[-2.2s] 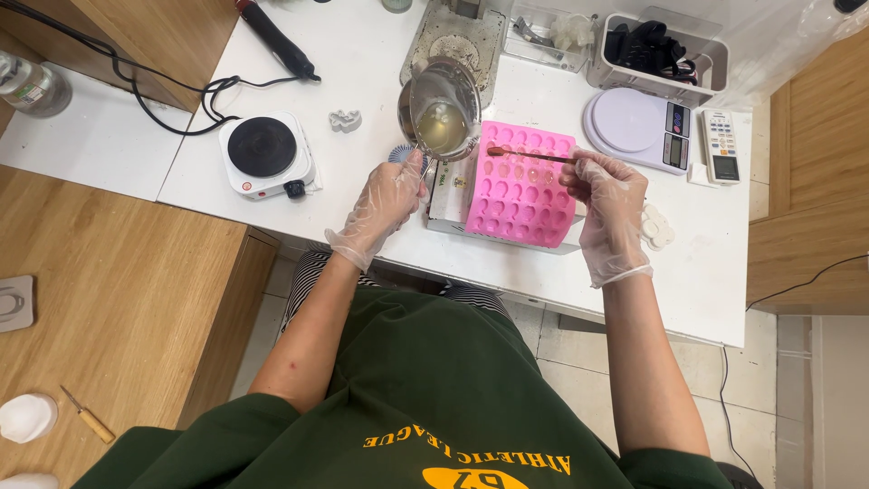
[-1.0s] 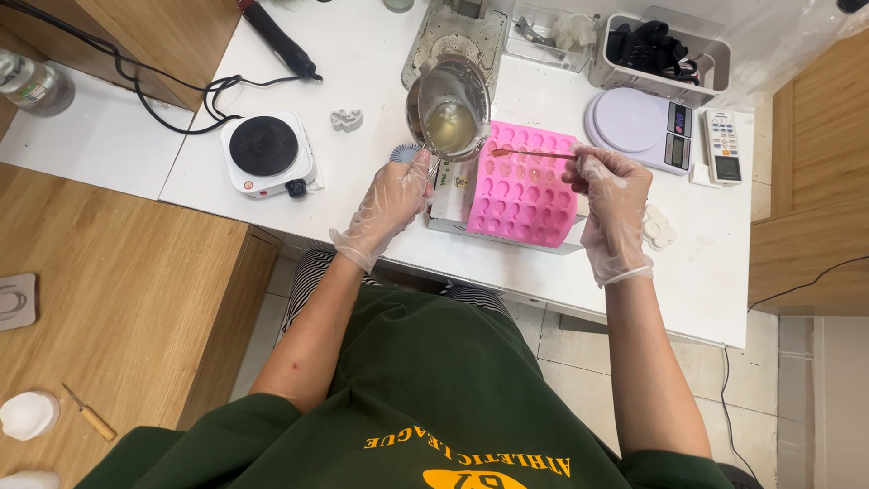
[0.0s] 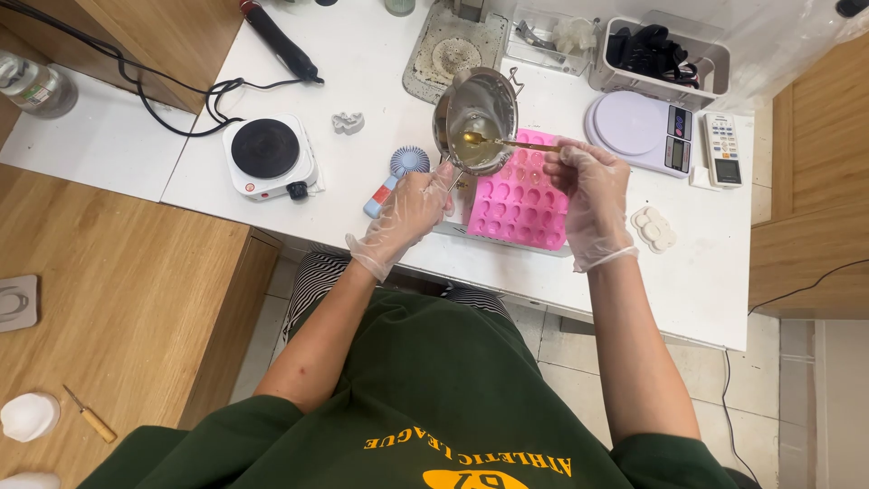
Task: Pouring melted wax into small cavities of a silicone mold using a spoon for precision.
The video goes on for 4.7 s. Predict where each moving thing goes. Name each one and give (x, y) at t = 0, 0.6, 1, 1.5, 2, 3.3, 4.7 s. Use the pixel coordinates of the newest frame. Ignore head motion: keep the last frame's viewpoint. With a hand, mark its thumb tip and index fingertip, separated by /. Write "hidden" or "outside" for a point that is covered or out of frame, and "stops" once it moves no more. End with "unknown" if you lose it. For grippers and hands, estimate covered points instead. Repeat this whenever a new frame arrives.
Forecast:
small steel melting pot with wire handle: (477, 122) (453, 115) (454, 115) (526, 122) (563, 122) (526, 119) (526, 122)
long thin gold spoon: (521, 144) (546, 155) (550, 142) (575, 123) (604, 153) (621, 165) (615, 170)
left hand: (449, 162)/(442, 213) (428, 152)/(425, 203) (429, 154)/(426, 204) (477, 159)/(469, 215) (514, 159)/(487, 216) (494, 153)/(477, 200) (498, 158)/(481, 199)
right hand: (569, 150)/(559, 143) (593, 164)/(584, 156) (604, 156)/(593, 147) (626, 106)/(614, 102) (643, 145)/(634, 143) (654, 172)/(648, 168) (644, 175)/(641, 171)

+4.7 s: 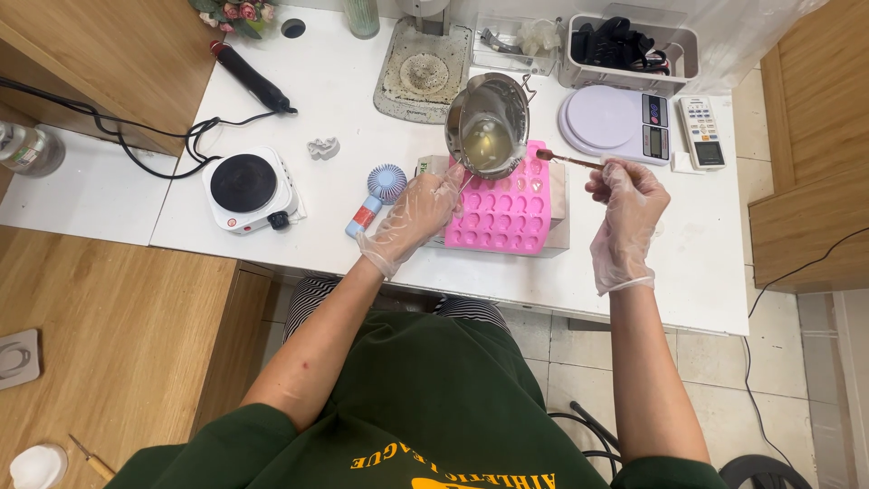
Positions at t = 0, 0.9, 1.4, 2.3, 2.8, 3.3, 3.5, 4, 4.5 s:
long thin gold spoon: (584, 163) (571, 150) (581, 165) (568, 149) (584, 164) (594, 153) (563, 144) (575, 150) (583, 167)
right hand: (613, 165)/(609, 162) (610, 152)/(605, 149) (609, 169)/(605, 165) (608, 153)/(604, 148) (612, 167)/(606, 163) (629, 154)/(625, 150) (603, 144)/(597, 139) (612, 151)/(609, 148) (613, 168)/(607, 164)

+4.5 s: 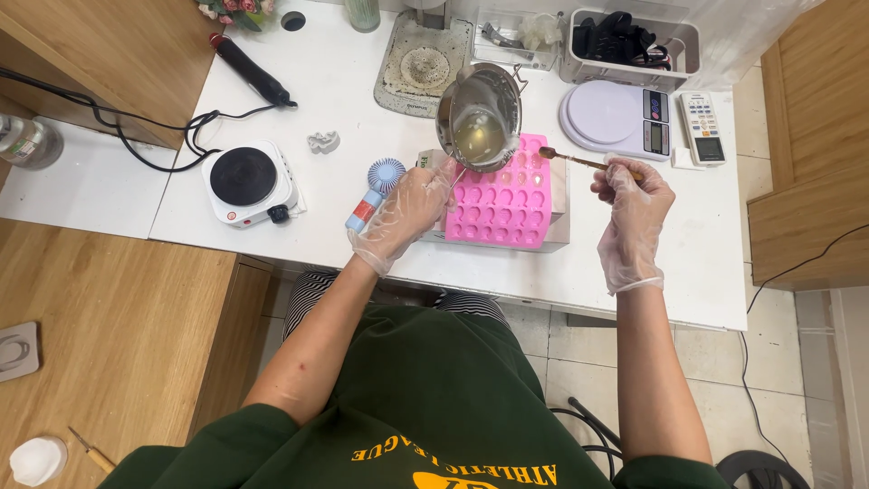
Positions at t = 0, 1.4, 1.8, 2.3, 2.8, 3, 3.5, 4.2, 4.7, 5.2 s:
small steel melting pot with wire handle: (479, 120) (476, 120) (471, 115) (474, 116) (496, 125) (497, 128) (463, 114) (428, 105) (398, 106) (413, 126)
long thin gold spoon: (587, 163) (589, 153) (587, 161) (587, 164) (547, 144) (547, 148) (587, 163) (584, 165) (576, 156) (466, 138)
left hand: (453, 158)/(447, 208) (451, 160)/(446, 205) (445, 153)/(440, 205) (448, 156)/(445, 202) (467, 167)/(462, 204) (469, 169)/(460, 212) (436, 154)/(437, 206) (400, 148)/(408, 199) (371, 150)/(385, 203) (386, 171)/(395, 223)
right hand: (617, 165)/(611, 160) (623, 155)/(619, 152) (616, 167)/(611, 163) (618, 168)/(612, 163) (587, 146)/(580, 139) (587, 149)/(581, 143) (622, 166)/(619, 161) (616, 170)/(610, 165) (613, 165)/(608, 160) (502, 138)/(493, 134)

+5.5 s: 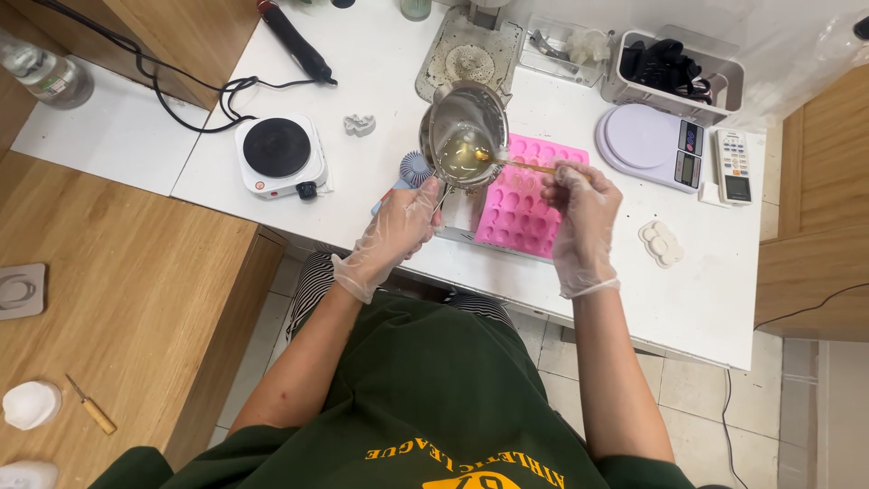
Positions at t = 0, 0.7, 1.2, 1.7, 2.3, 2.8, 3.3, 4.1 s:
small steel melting pot with wire handle: (464, 136) (451, 136) (450, 134) (451, 134) (343, 134) (271, 140) (259, 138) (246, 136)
long thin gold spoon: (524, 164) (551, 181) (553, 179) (528, 152) (284, 141) stops
left hand: (434, 175)/(431, 228) (423, 173)/(423, 224) (424, 173)/(424, 224) (414, 173)/(420, 224) (308, 180)/(334, 229) (249, 179)/(277, 214) (256, 183)/(273, 209) (122, 206)/(118, 208)
right hand: (565, 171)/(558, 165) (588, 189)/(583, 185) (591, 187)/(584, 181) (569, 157)/(559, 148) (444, 175)/(449, 143) (505, 213)/(501, 197) (533, 236)/(526, 222) (610, 262)/(602, 248)

